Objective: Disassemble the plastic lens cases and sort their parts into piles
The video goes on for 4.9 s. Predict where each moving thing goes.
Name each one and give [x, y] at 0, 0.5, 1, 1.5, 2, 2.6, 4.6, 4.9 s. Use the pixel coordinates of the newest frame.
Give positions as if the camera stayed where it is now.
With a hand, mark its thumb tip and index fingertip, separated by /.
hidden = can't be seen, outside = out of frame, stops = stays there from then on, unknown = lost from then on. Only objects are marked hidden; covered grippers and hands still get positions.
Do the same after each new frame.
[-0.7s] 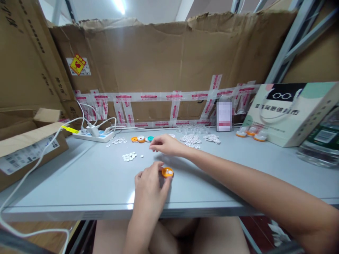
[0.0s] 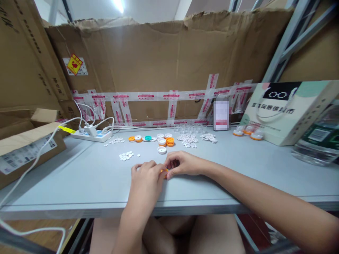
left hand: [162, 171]/[167, 173] [163, 171]/[164, 174] [128, 158]/[129, 163] [126, 163]/[137, 156] [156, 168]/[159, 172] [160, 169]/[158, 174] unknown

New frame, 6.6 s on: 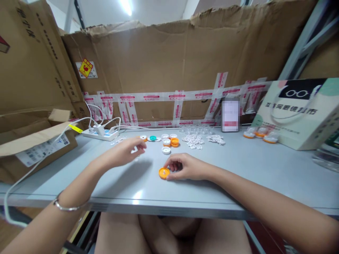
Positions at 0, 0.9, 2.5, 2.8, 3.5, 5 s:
orange lens case base: [164, 173] [153, 143] [155, 143] stops
orange lens case base: [270, 140] [270, 140] [270, 140] [270, 140] hidden [171, 172]
clear plastic dome cover: [272, 135] [272, 135] [272, 135] hidden hidden [172, 164]
white teardrop-shaped plastic piece: hidden [164, 173] [114, 132] [112, 139] [116, 143] hidden
left hand: [143, 151]/[143, 151] [150, 145]/[150, 147] [115, 133]/[113, 134] [113, 139]/[110, 140] [116, 144]/[116, 144] [170, 172]/[169, 171]
right hand: [166, 179]/[164, 172] [167, 163]/[166, 156] unknown

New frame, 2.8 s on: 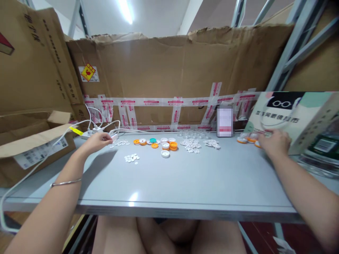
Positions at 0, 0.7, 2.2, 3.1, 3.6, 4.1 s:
orange lens case base: [259, 145] hidden [173, 173] stops
left hand: [115, 142]/[111, 143] [116, 147]/[116, 147] [170, 175]/[169, 173] [174, 174]/[168, 174] [173, 174]/[169, 175] [171, 174]/[168, 174]

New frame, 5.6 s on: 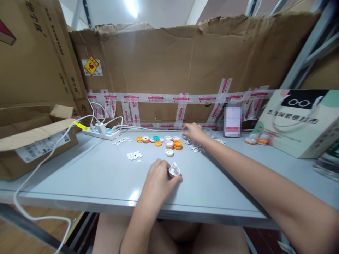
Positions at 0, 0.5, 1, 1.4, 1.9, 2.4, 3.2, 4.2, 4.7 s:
white lens holder stem: [174, 166] [174, 166] [175, 166] [179, 149] [176, 158] [179, 162] [180, 164] [178, 164] [171, 157]
small white lens basket: hidden hidden hidden hidden hidden hidden hidden [180, 154] [199, 143]
left hand: [177, 176]/[173, 174] [177, 176]/[173, 174] [174, 174]/[173, 175] [178, 177]/[176, 171] [175, 162]/[179, 155] [175, 163]/[180, 158] [176, 165]/[180, 169] [179, 167]/[178, 167] [172, 161]/[175, 152]
right hand: [183, 134]/[183, 131] [175, 157]/[173, 157] [177, 169]/[171, 166] [179, 155]/[173, 149] [177, 159]/[179, 159] [179, 159]/[174, 159] [180, 162]/[178, 170] [180, 152]/[181, 158] [200, 141]/[198, 143]

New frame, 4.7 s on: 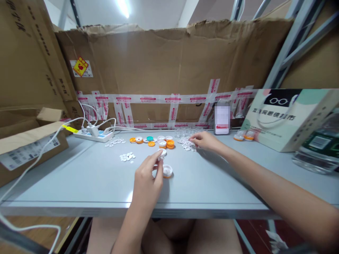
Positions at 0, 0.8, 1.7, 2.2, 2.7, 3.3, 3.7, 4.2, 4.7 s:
white lens holder stem: [161, 157] [166, 157] [170, 162] [170, 162] [172, 163] [168, 160] [168, 162] [169, 159] [197, 132]
small white lens basket: hidden hidden hidden hidden [173, 161] [191, 140] [198, 144] hidden hidden
left hand: [162, 161]/[165, 152] [165, 162]/[169, 157] [165, 165]/[171, 158] [165, 165]/[170, 159] [169, 164]/[174, 159] [167, 164]/[171, 157] [168, 164]/[170, 156] [170, 165]/[169, 160] [169, 165]/[168, 157]
right hand: [191, 140]/[189, 143] [169, 157]/[165, 154] [168, 162]/[163, 162] [169, 160]/[165, 163] [169, 160]/[169, 162] [188, 142]/[187, 144] [198, 144]/[196, 144] [173, 154]/[172, 156] [197, 132]/[195, 131]

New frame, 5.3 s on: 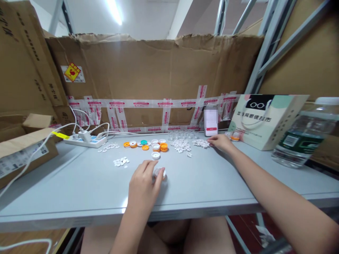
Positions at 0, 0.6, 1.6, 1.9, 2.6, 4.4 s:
white round case insert: [162, 173] [161, 172] [166, 154] stops
left hand: [161, 169]/[160, 163] [161, 178]/[156, 160] [158, 180]/[157, 165] [159, 180]/[157, 166] [160, 177]/[163, 176] unknown
right hand: [209, 141]/[208, 142] [183, 144]/[182, 145] [165, 157]/[166, 154] [161, 155]/[167, 150] [160, 181]/[159, 177] [163, 186]/[160, 176]

